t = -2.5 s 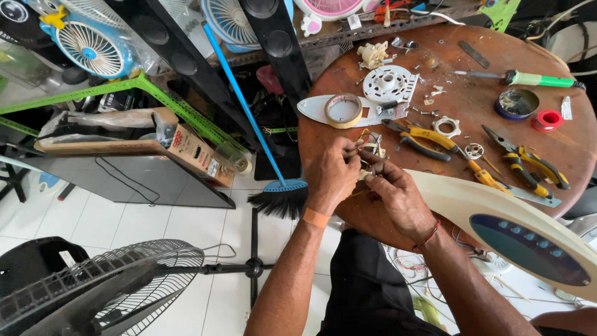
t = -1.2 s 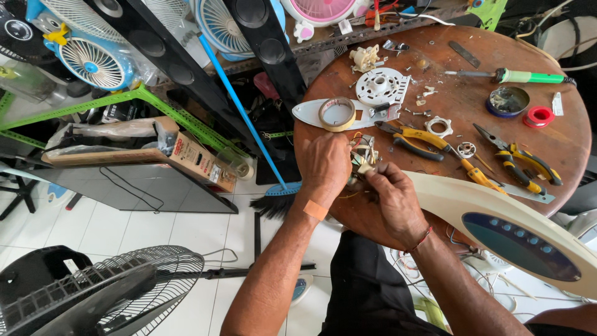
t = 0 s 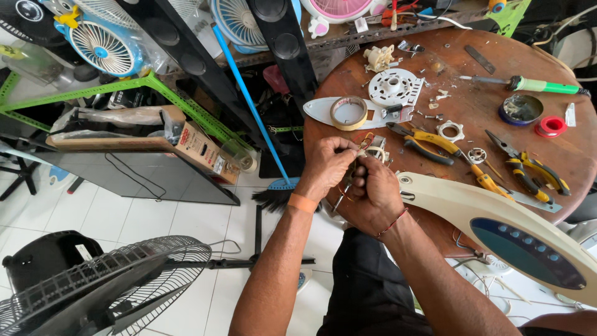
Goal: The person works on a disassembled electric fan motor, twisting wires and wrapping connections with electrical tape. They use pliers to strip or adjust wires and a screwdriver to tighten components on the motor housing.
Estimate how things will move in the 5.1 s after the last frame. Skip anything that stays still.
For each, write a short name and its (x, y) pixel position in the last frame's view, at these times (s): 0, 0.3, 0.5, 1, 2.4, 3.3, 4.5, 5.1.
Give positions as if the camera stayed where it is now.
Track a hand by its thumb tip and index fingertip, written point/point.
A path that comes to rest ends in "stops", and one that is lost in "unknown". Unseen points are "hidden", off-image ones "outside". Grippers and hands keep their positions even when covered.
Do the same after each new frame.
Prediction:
fan motor with wires: (367, 161) (368, 158) (368, 158) (369, 158) (360, 175) stops
right hand: (359, 159)/(358, 162) (356, 158)/(356, 163) (357, 157)/(360, 162) (358, 157)/(358, 160) (357, 152)/(353, 148) (352, 150)/(348, 151) (358, 154)/(359, 149) (359, 152)/(353, 148)

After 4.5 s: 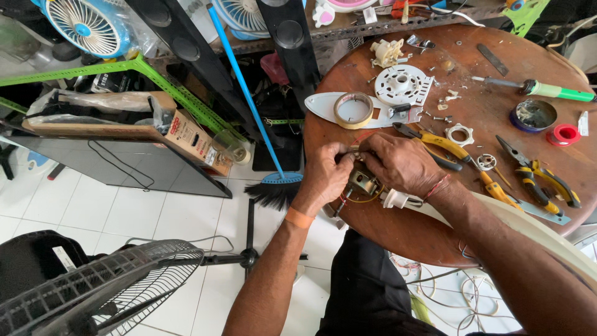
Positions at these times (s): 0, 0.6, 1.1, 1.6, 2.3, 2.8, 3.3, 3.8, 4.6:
fan motor with wires: (363, 179) (365, 178) (367, 178) (367, 180) (371, 177) (369, 170) (374, 170) (380, 170) (366, 173)
cream fan stand with control panel: (513, 224) (513, 224) (513, 224) (513, 224) (513, 224) (482, 227) (488, 233) (493, 236) (493, 243)
left hand: (354, 155)/(356, 155) (354, 155)/(355, 152) (356, 157)/(353, 157) (356, 157)/(355, 156) (358, 154)/(358, 153) (350, 182)/(347, 172) (367, 179)/(368, 174) (354, 139)/(356, 144) (392, 231)/(384, 210)
right hand: (366, 157)/(367, 151) (368, 155)/(361, 150) (359, 158)/(357, 155) (358, 154)/(358, 156) (364, 156)/(361, 151) (434, 228)/(444, 187) (448, 229)/(445, 182) (443, 221)/(441, 181) (481, 241)/(483, 199)

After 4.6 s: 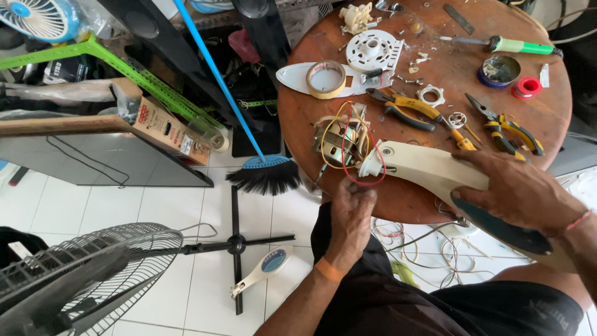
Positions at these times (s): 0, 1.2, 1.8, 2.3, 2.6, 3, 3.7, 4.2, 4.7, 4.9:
fan motor with wires: (341, 138) (274, 169) (286, 163) (356, 189) (346, 177) (347, 164) (365, 133) (370, 135) (375, 132) (374, 131)
cream fan stand with control panel: (466, 191) (380, 247) (372, 280) (402, 298) (395, 283) (403, 270) (432, 243) (419, 240) (433, 248) (433, 248)
left hand: (371, 193)/(362, 174) (313, 173)/(300, 167) (375, 231)/(334, 193) (411, 272)/(375, 205) (393, 259)/(360, 199) (407, 235)/(362, 192) (396, 174)/(353, 153) (380, 157)/(351, 132) (378, 147)/(377, 109) (379, 148)/(375, 109)
right hand: (456, 194)/(456, 154) (358, 284)/(349, 265) (384, 296)/(390, 257) (424, 306)/(429, 272) (430, 297)/(415, 283) (383, 292)/(423, 219) (418, 220)/(411, 188) (420, 211)/(411, 188) (460, 191)/(477, 178) (471, 170)/(489, 154)

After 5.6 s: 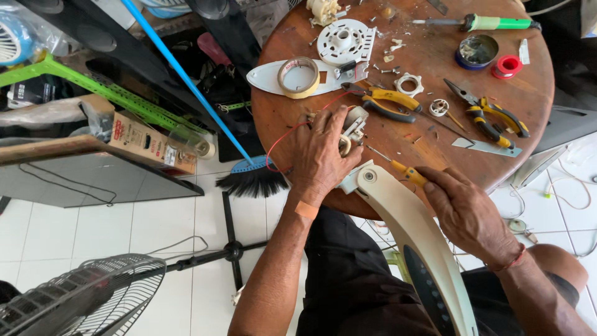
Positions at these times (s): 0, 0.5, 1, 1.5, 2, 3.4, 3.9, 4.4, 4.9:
yellow-handled screwdriver: (409, 173) (404, 174) (403, 173) (402, 171) (393, 162) (396, 156) (386, 150) (381, 141) (378, 136)
left hand: (357, 144)/(345, 108) (356, 144)/(345, 107) (356, 145)/(346, 107) (357, 144)/(345, 106) (356, 142)/(345, 107) (357, 140)/(341, 105) (358, 138)/(341, 102) (358, 140)/(338, 100) (355, 136)/(333, 101)
right hand: (429, 184)/(416, 168) (424, 183)/(410, 169) (425, 183)/(409, 171) (420, 183)/(407, 168) (408, 183)/(401, 153) (393, 165)/(408, 148) (389, 157)/(391, 150) (390, 152)/(389, 145) (382, 143)/(389, 135)

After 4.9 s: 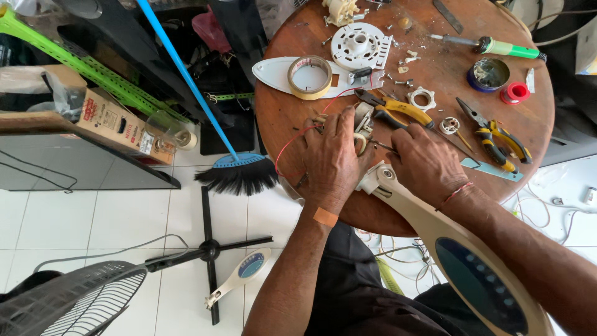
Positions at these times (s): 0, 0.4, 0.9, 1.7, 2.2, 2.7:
fan motor with wires: (359, 130) (359, 128) (359, 128) (361, 134) (366, 143) (364, 149)
cream fan stand with control panel: (457, 249) (457, 249) (457, 249) (457, 249) (457, 249) (427, 263)
yellow-handled screwdriver: (387, 147) (387, 139) (398, 137) (436, 103) (477, 136) (477, 136)
left hand: (368, 147)/(352, 108) (366, 149)/(347, 108) (365, 152)/(349, 108) (359, 150)/(351, 103) (363, 156)/(359, 108) (354, 177)/(347, 133)
right hand: (393, 156)/(398, 148) (374, 140)/(383, 146) (375, 146)/(378, 140) (430, 104)/(446, 105) (483, 243)/(483, 225) (420, 302)/(437, 245)

